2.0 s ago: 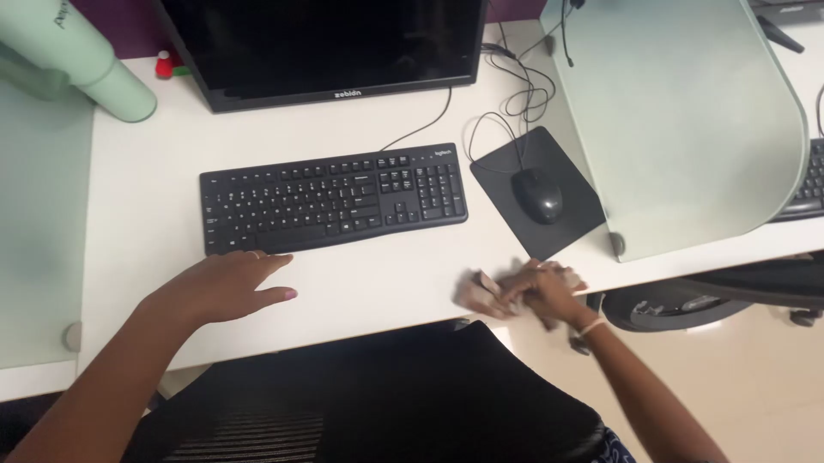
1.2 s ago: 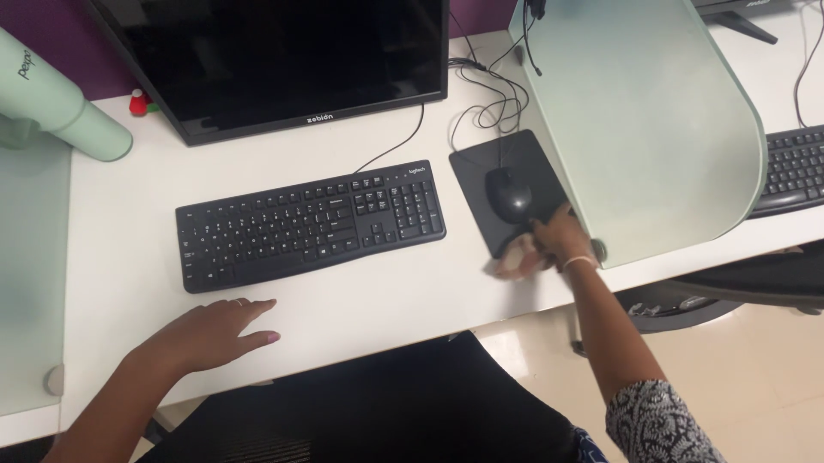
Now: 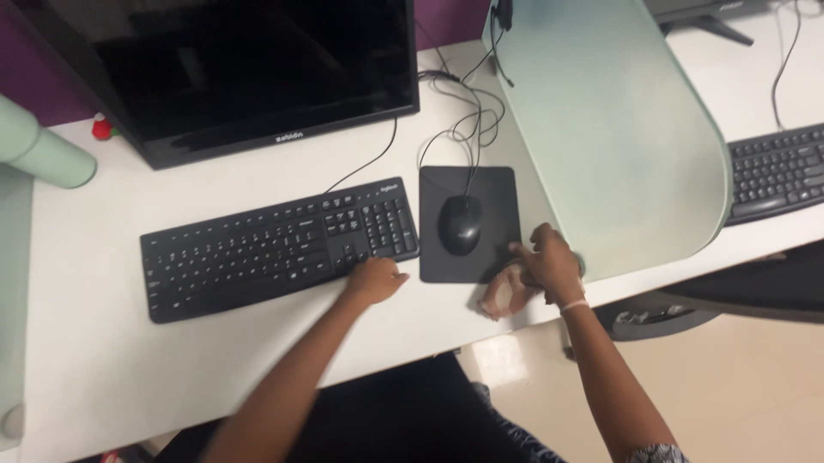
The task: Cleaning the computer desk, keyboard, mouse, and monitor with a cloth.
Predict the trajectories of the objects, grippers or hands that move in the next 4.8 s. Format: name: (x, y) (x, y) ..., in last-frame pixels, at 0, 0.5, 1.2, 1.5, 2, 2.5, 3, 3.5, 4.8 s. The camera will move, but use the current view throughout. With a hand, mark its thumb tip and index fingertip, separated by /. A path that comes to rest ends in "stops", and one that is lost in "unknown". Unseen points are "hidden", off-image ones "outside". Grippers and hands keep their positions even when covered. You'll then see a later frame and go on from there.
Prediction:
brown and white checked cloth: (510, 289) (486, 192) (536, 217) (567, 289) (529, 271) (525, 297) (541, 284) (521, 292) (448, 206)
black mouse pad: (469, 224) (471, 239) (467, 226) (467, 226) (467, 226) (480, 233) (505, 242) (533, 242) (521, 322)
glossy black wired mouse: (460, 224) (457, 231) (457, 231) (457, 231) (457, 231) (472, 239) (500, 250) (527, 243) (546, 328)
left hand: (408, 278)/(396, 280) (424, 282)/(416, 272) (427, 286)/(427, 254) (425, 282)/(431, 251) (435, 295)/(434, 253) (450, 302)/(444, 261) (481, 323)/(461, 271) (484, 344)/(495, 296) (213, 335)/(207, 300)
right hand: (509, 255)/(532, 241) (502, 223)/(487, 200) (548, 262)/(548, 232) (574, 318)/(571, 298) (531, 312)/(542, 277) (517, 258)/(535, 267) (550, 257)/(561, 255) (513, 248)/(552, 238) (452, 200)/(459, 184)

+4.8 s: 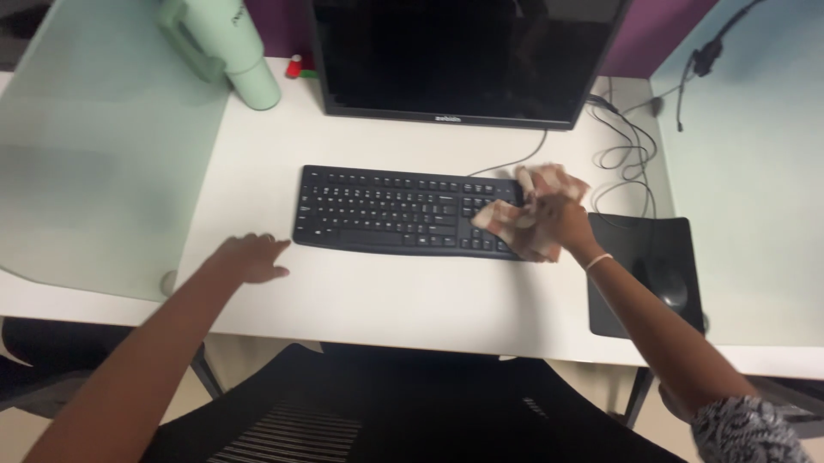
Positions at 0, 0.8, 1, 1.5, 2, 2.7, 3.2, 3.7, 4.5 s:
brown and white checked cloth: (528, 215) (372, 236) (467, 226) (425, 205) (522, 245) (394, 322) (381, 249) (383, 201) (597, 286)
left hand: (286, 272)/(287, 240) (340, 301)/(315, 246) (349, 309)/(322, 247) (356, 307)/(333, 246) (354, 304)/(332, 249) (359, 278)/(340, 232) (364, 280)/(339, 233) (361, 300)/(335, 238) (359, 299)/(331, 237)
right hand: (534, 210)/(544, 197) (398, 268)/(374, 254) (483, 239)/(478, 233) (411, 251)/(400, 226) (534, 266)/(546, 261) (397, 298)/(386, 294) (396, 256)/(389, 249) (391, 223)/(384, 207) (582, 281)/(587, 257)

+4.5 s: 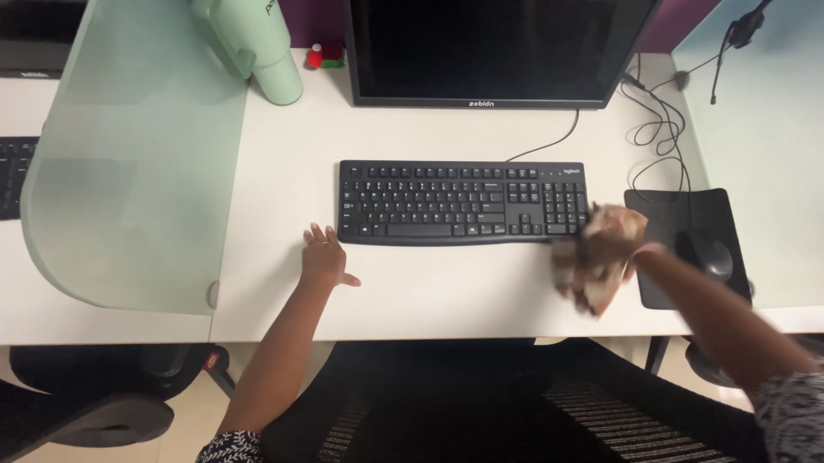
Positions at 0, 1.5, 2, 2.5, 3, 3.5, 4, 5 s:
brown and white checked cloth: (595, 260) (546, 280) (436, 319) (465, 331) (465, 240) (423, 259) (439, 326) (592, 259)
right hand: (580, 256)/(584, 231) (553, 288)/(532, 265) (437, 313)/(407, 290) (462, 307)/(429, 296) (450, 257)/(441, 220) (418, 270)/(403, 246) (453, 355)/(455, 358) (592, 230)/(592, 223)

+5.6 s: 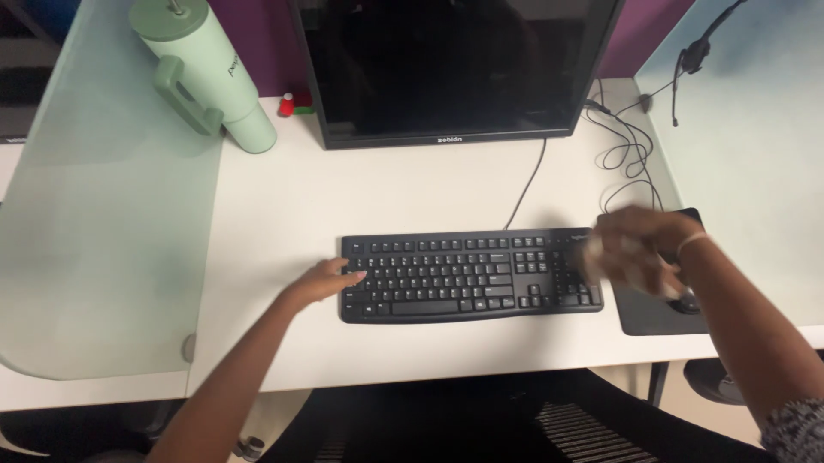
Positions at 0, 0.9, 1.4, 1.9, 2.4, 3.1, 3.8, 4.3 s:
brown and white checked cloth: (624, 261) (529, 189) (546, 168) (472, 188) (493, 181) (522, 172) (528, 177) (457, 174)
black Logitech keyboard: (471, 275) (497, 285) stops
left hand: (364, 267)/(350, 263) (394, 351)/(361, 296) (468, 367)/(434, 303) (464, 376)/(439, 316) (487, 394)/(465, 328) (513, 390)/(489, 320) (305, 314)/(286, 275) (308, 353)/(288, 269)
right hand: (600, 224)/(600, 233) (538, 183)/(538, 182) (522, 156)/(525, 140) (479, 176)/(479, 151) (477, 172)/(486, 150) (505, 173)/(502, 167) (526, 184)/(524, 150) (447, 184)/(445, 156)

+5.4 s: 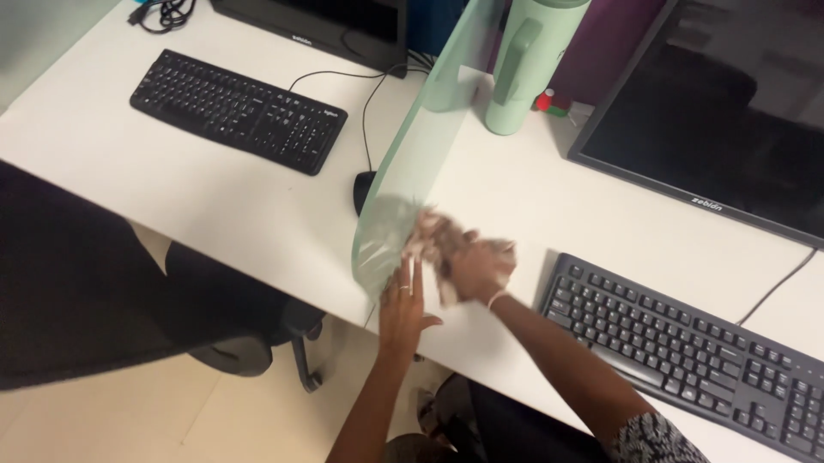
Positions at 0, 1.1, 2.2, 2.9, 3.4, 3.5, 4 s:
brown and white checked cloth: (451, 251) (449, 314) (393, 340) (426, 300) (430, 375) (426, 371) (334, 363)
left hand: (439, 330)/(412, 261) (415, 316)/(410, 295) (377, 381)/(408, 394) (418, 330)/(423, 321) (416, 367)/(428, 357) (420, 365)/(429, 348) (331, 315)/(348, 279)
right hand: (450, 271)/(438, 234) outside/(518, 381) (613, 436)/(606, 384) (617, 442)/(605, 391) (610, 398)/(594, 354) (598, 368)/(585, 329) (327, 400)/(278, 300)

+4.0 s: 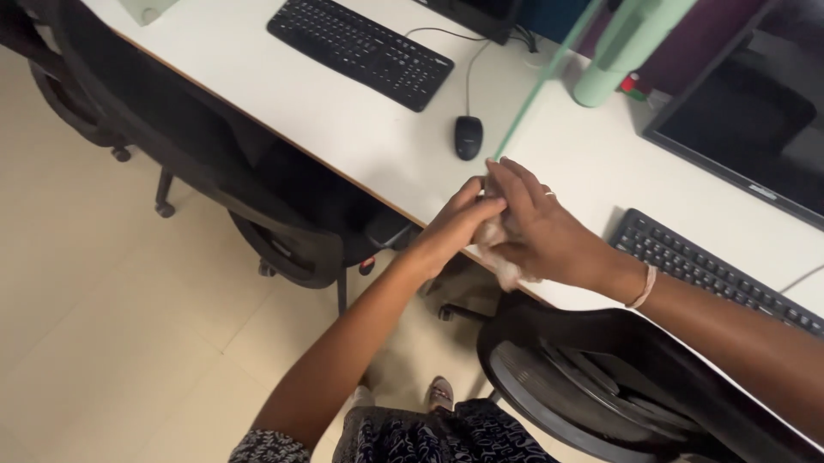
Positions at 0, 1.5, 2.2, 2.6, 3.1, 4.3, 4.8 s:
brown and white checked cloth: (496, 238) (464, 150) (513, 89) (532, 66) (541, 85) (511, 110) (555, 80)
matte black Logitech mouse: (469, 136) (449, 143) (421, 118) stops
left hand: (499, 200)/(499, 183) (307, 155)/(327, 144) (333, 124)/(317, 106) (343, 109)/(318, 93) (346, 107)/(322, 89) (353, 107)/(328, 89) (353, 107)/(328, 90)
right hand: (493, 262)/(484, 166) (463, 153)/(477, 140) (522, 84)/(534, 80) (527, 73)/(540, 57) (529, 91)/(543, 83) (530, 84)/(538, 96) (544, 87)/(558, 76)

